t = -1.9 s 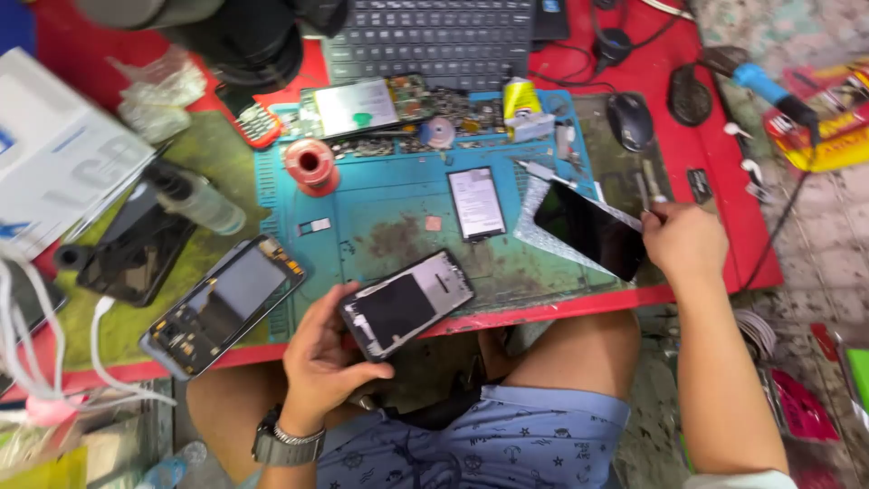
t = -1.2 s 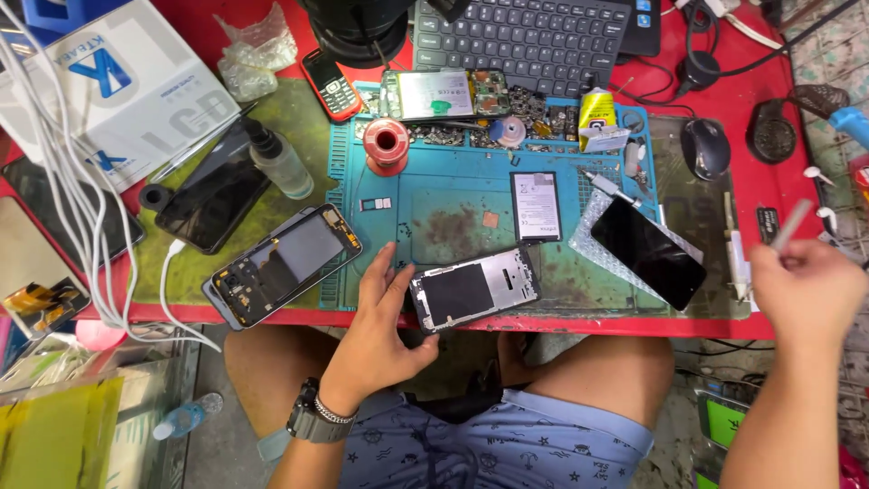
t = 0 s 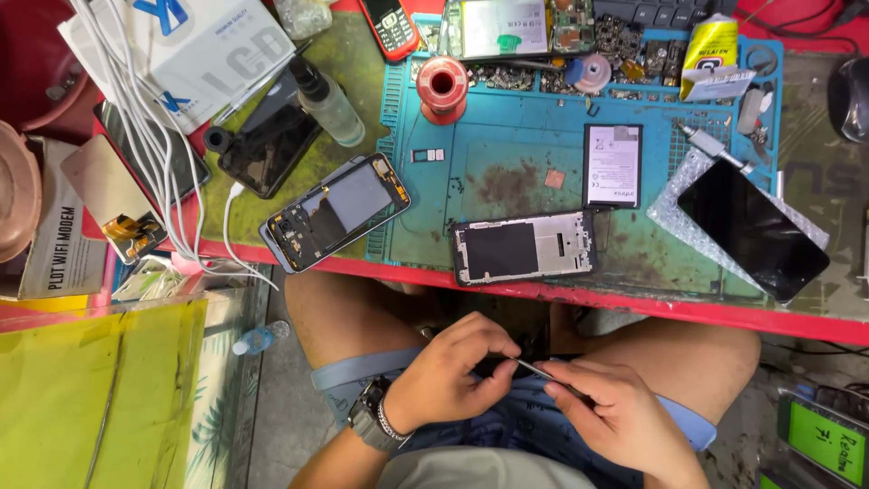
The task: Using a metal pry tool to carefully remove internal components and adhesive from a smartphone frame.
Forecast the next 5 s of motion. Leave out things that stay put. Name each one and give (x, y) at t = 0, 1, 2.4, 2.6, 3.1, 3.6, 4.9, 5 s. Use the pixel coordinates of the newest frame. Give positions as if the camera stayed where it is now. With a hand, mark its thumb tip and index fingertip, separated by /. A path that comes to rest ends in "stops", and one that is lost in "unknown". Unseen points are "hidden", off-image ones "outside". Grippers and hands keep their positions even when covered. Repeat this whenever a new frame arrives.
metal tweezers: (546, 376) (526, 380) (507, 373) (503, 370) (522, 365) (528, 367) (436, 327) (437, 334)
left hand: (512, 363)/(514, 354) (499, 377)/(492, 377) (493, 377)/(482, 381) (485, 373)/(476, 380) (509, 368)/(508, 371) (508, 371)/(518, 369) (435, 340)/(454, 322) (438, 343)/(458, 325)
right hand: (549, 389)/(532, 365) (561, 397)/(540, 372) (528, 377)/(516, 362) (526, 378)/(511, 361) (542, 373)/(527, 357) (543, 372)/(534, 362) unknown

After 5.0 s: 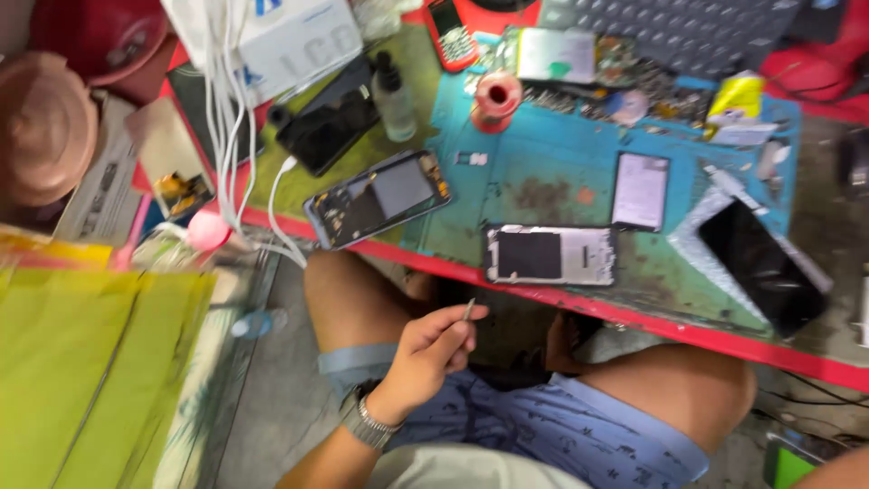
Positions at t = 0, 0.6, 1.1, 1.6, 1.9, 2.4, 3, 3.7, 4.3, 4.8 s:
metal tweezers: (467, 314) (501, 321) (504, 327) (497, 323) (498, 323) (500, 329) (503, 324) (498, 322) (501, 321) (504, 318)
silver craft knife: hidden (544, 355) (531, 348) (526, 344) stops
left hand: (466, 323)/(487, 308) (498, 330)/(519, 322) (508, 336)/(522, 331) (504, 330)/(505, 341) (500, 336)/(503, 343) (503, 334)/(506, 337) (503, 335)/(514, 325) (504, 330)/(507, 328) (503, 330)/(507, 321) (503, 329)/(512, 314)

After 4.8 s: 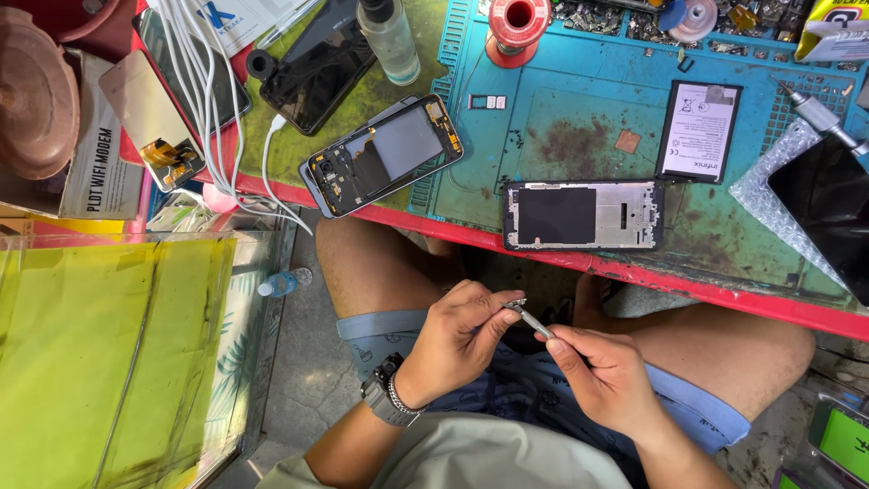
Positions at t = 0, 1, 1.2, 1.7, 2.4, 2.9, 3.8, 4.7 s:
metal tweezers: (515, 303) (513, 295) (522, 295) (515, 296) hidden hidden (567, 343) (737, 312)
silver craft knife: (540, 327) (542, 320) (541, 322) (540, 321) (543, 348) outside outside outside
left hand: (514, 316)/(524, 298) (519, 306)/(512, 312) (515, 309)/(521, 305) (517, 308)/(505, 317) (531, 336)/(541, 318) (528, 316)/(508, 321) (532, 320)/(531, 318) (536, 265)/(530, 182)
right hand: (552, 345)/(538, 335) (552, 340)/(538, 326) (554, 340)/(540, 330) (553, 341)/(537, 329) (561, 362)/(538, 355) outside (856, 286)/(863, 268) (735, 326)/(745, 305)

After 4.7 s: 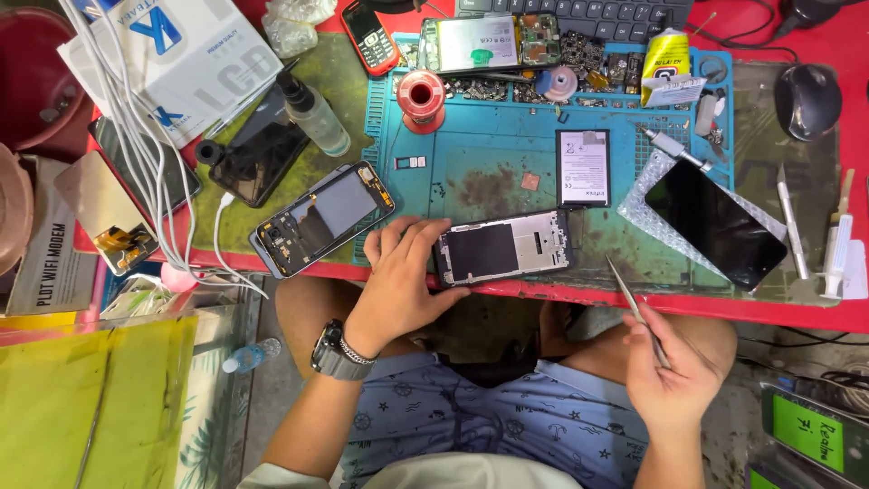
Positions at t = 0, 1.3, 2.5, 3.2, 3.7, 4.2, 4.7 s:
smartphone midframe with silver and black plate: (504, 247) (455, 304) (374, 247) stops
metal tweezers: (638, 312) (607, 310) (580, 260) (528, 269) (528, 287) (536, 315) (553, 309)
left hand: (467, 296)/(448, 226) (475, 320)/(472, 319) (385, 256)/(376, 232) (381, 248)/(391, 252) (383, 253)/(387, 241) stops
right hand: (640, 325)/(643, 306) (615, 333)/(587, 342) (604, 277)/(596, 265) (546, 282)/(540, 275) (555, 300)/(544, 290) (560, 319)/(551, 308) (574, 316)/(569, 307)

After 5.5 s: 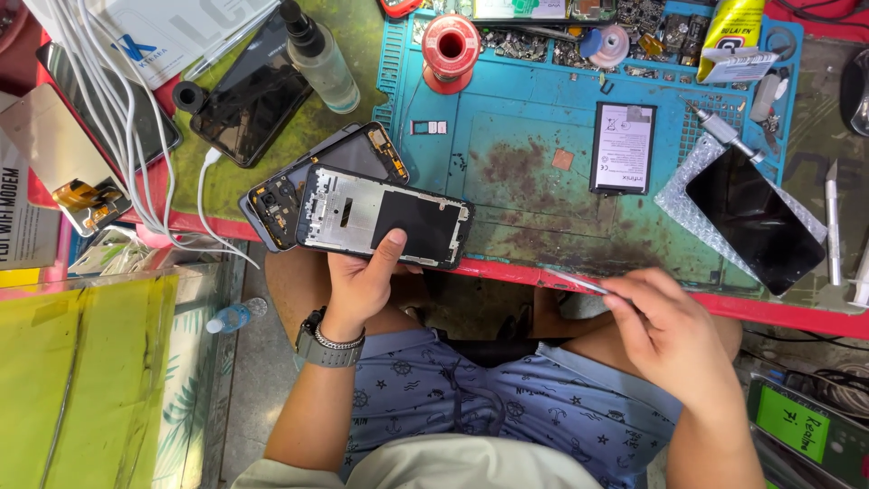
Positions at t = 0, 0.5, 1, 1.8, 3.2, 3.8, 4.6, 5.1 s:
smartphone midframe with silver and black plate: (384, 219) (385, 217) (385, 218) (385, 217) (386, 218) (385, 214) (413, 244) (452, 283)
metal tweezers: (581, 284) (564, 257) (562, 254) (559, 251) hidden hidden (589, 273) (547, 313)
left hand: (398, 234)/(401, 218) (400, 226)/(410, 235) (400, 224)/(411, 235) (399, 224)/(411, 235) (396, 225)/(412, 239) (399, 223)/(413, 238) (435, 260)/(425, 250) (477, 291)/(474, 308)
right hand: (611, 303)/(604, 286) (590, 275)/(581, 268) (588, 272)/(581, 263) (584, 268)/(577, 261) (511, 317)/(512, 316) (537, 294)/(550, 302) (592, 314)/(596, 282) (559, 354)/(556, 314)

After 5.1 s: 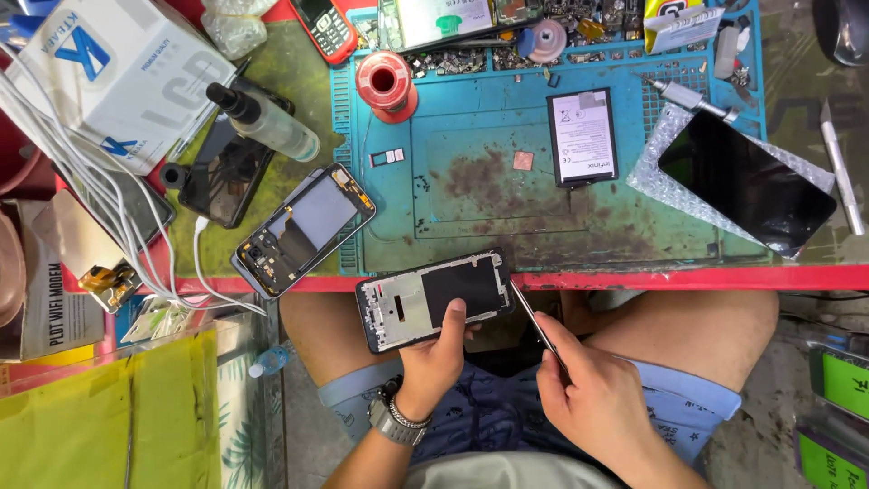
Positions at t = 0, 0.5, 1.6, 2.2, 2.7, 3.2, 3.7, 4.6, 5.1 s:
metal tweezers: (532, 316) (531, 296) (525, 284) (534, 287) (525, 279) (520, 267) (517, 265) (517, 259) (518, 257)
left hand: (460, 305)/(461, 322) (468, 292)/(474, 305) (466, 287)/(473, 301) (467, 287)/(470, 296) (468, 287)/(474, 304) (468, 286)/(474, 304) (467, 287)/(473, 297) (478, 289)/(472, 283) (476, 291)/(466, 282)
right hand: (552, 356)/(540, 316) (557, 346)/(542, 307) (545, 329)/(538, 293) (552, 329)/(547, 292) (548, 327)/(538, 291) (547, 315)/(531, 283) (543, 311)/(528, 280) (544, 307)/(529, 273) (546, 299)/(530, 267)

